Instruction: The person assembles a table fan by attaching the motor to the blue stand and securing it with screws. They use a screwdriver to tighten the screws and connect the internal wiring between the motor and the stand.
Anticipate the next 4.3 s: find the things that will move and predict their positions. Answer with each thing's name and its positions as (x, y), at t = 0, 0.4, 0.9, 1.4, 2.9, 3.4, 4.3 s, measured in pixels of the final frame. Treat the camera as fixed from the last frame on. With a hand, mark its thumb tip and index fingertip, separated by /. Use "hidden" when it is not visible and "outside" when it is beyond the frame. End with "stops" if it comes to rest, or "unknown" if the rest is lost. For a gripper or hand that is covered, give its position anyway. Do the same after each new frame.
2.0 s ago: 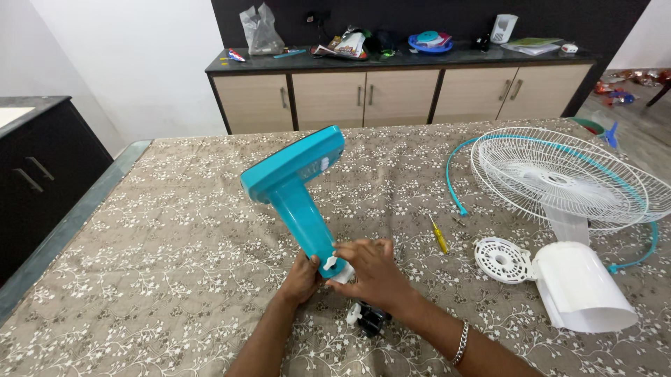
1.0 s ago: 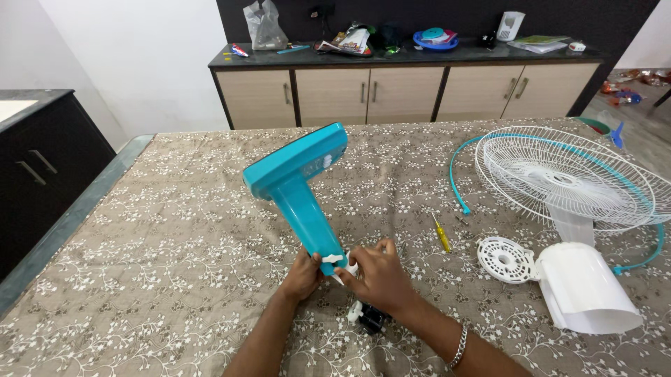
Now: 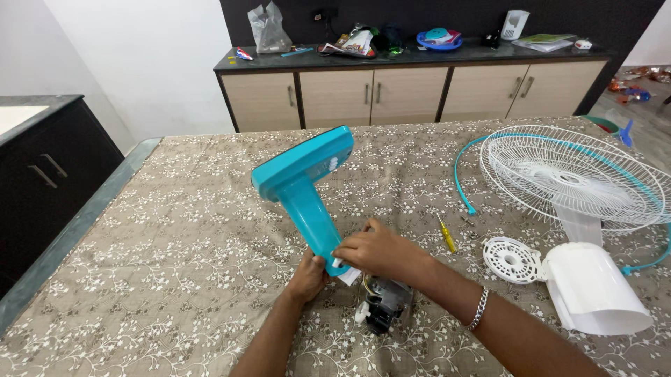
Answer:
right hand: (344, 266)/(335, 253) (344, 270)/(330, 258) (338, 263)/(336, 253) (332, 270)/(328, 258) (330, 271)/(335, 255) (328, 264)/(344, 258) (341, 273)/(344, 253)

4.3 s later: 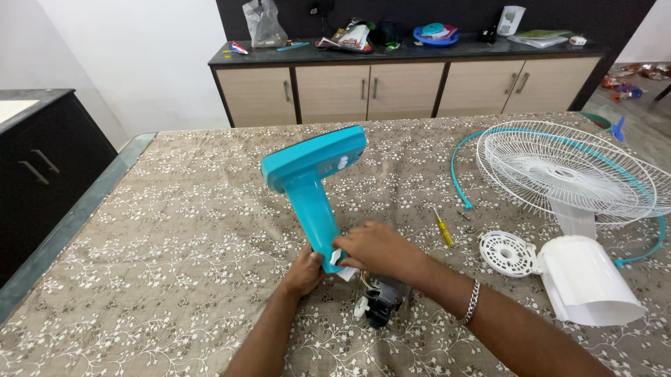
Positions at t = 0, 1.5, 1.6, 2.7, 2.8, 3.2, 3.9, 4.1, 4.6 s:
metal bolt: (463, 216) (463, 216) (463, 216) hidden hidden hidden (376, 221) (375, 224) (371, 238)
left hand: (312, 253)/(329, 237) (312, 253)/(329, 237) (314, 253)/(328, 236) (311, 249)/(329, 238) (310, 249)/(327, 236) (312, 247)/(329, 236) (323, 242)/(331, 246) (318, 243)/(317, 247) (368, 244)/(371, 233)
right hand: (339, 269)/(342, 250) (341, 267)/(331, 256) (342, 262)/(338, 245) (464, 216)/(467, 210) (460, 216)/(463, 211) (449, 203)/(449, 201) (378, 226)/(372, 218) (376, 229)/(373, 225) (375, 242)/(373, 236)

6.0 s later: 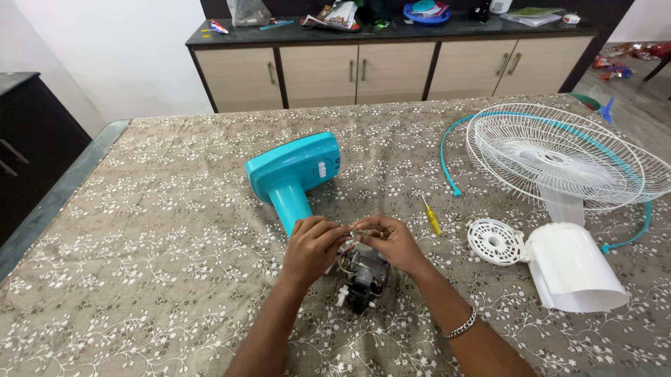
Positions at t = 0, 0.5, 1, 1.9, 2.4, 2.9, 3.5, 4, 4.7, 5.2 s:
metal bolt: (360, 231) (352, 233) (352, 234) (349, 245) stops
small metal nut: (350, 231) (346, 234) (347, 234) (343, 247) hidden hidden hidden (342, 248) hidden hidden
left hand: (346, 238)/(346, 229) (343, 241)/(342, 231) (341, 242)/(341, 232) (343, 243)/(335, 242) (340, 245)/(337, 240) (347, 253)/(330, 252) (342, 250)/(337, 237) (344, 246)/(336, 243) (345, 252)/(332, 243) (341, 248)/(331, 243)
right hand: (362, 236)/(357, 227) (361, 237)/(355, 229) (357, 237)/(352, 232) (353, 251)/(356, 246) stops

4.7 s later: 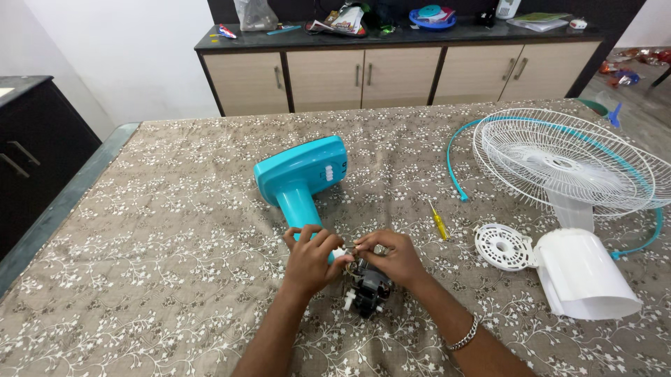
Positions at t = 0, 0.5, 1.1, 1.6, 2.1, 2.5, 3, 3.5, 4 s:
metal bolt: (353, 251) (352, 250) (352, 251) (353, 250) (354, 249) (358, 247) (364, 241) (367, 235) (369, 231)
left hand: (351, 255)/(338, 246) (348, 251)/(338, 246) (348, 256)/(336, 242) (349, 254)/(340, 247) (331, 238)/(326, 244) (278, 223)/(280, 220) (267, 258)/(272, 251) (323, 274)/(314, 242) (301, 230)/(280, 223)
right hand: (359, 253)/(361, 249) (359, 254)/(361, 250) (360, 254)/(360, 250) (360, 255)/(359, 251) (361, 254)/(361, 250) (364, 251)/(364, 246) (367, 244)/(367, 240) (368, 240)/(366, 231) (369, 238)/(364, 228)

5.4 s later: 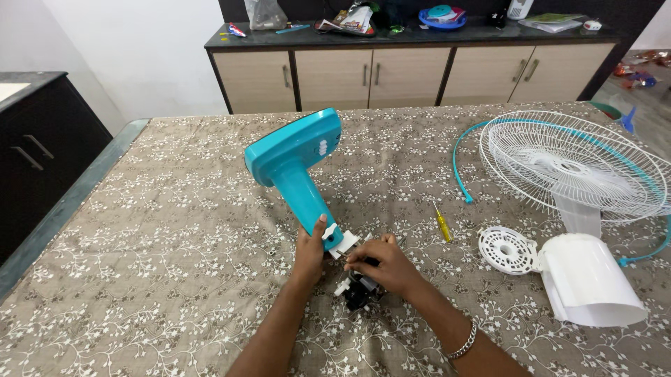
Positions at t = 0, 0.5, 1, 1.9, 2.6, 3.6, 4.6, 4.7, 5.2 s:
blue fan stand: (291, 173) (296, 166) (297, 167) (299, 168) (303, 172) (348, 147) (322, 155) (325, 158) (332, 169)
white wing knob: (329, 231) (336, 232) (336, 232) (336, 233) (342, 226) (388, 221) hidden hidden hidden
metal bolt: (345, 258) (344, 243) (339, 243) hidden hidden hidden hidden hidden (360, 226)
left hand: (320, 217)/(323, 215) (329, 216)/(315, 206) (328, 218)/(315, 207) (326, 218)/(315, 206) (315, 221)/(329, 218) (372, 235)/(343, 191) (372, 214)/(331, 194) (371, 214)/(334, 199) (362, 213)/(334, 206)
right hand: (350, 268)/(351, 264) (347, 246)/(346, 241) (340, 244)/(341, 243) (340, 255)/(347, 238) (334, 257)/(346, 231) (373, 243)/(375, 232) (369, 224)/(364, 224) (370, 223)/(363, 228) (371, 226)/(363, 238)

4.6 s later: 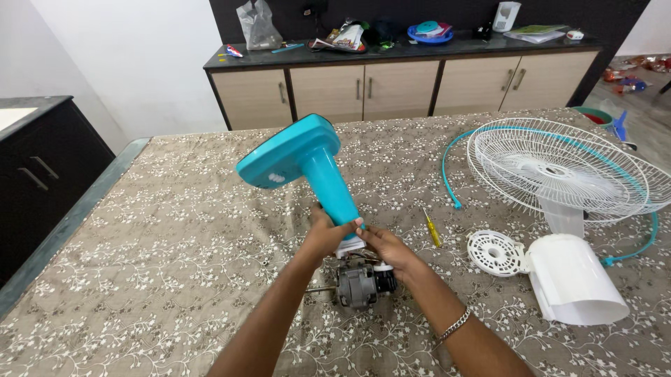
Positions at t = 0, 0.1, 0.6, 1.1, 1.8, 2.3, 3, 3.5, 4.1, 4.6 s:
blue fan stand: (311, 167) (314, 169) (321, 180) (327, 180) (323, 178) (324, 181) (307, 190) stops
fan motor: (362, 286) (362, 286) (359, 289) (360, 290) (360, 290) (360, 290) (357, 303) stops
small metal nut: hidden hidden hidden hidden (264, 262) (279, 264) (347, 234) (353, 244) stops
left hand: (360, 221)/(322, 204) (359, 221)/(324, 208) (351, 220)/(325, 215) (265, 261)/(260, 245) (272, 265)/(267, 264) (281, 268)/(279, 262) (348, 236)/(346, 227) (349, 250)/(350, 240) stops
right hand: (358, 231)/(354, 232) (359, 230)/(353, 235) (360, 233)/(354, 245) (366, 232)/(356, 243) (366, 231)/(354, 239) (363, 231)/(352, 244) stops

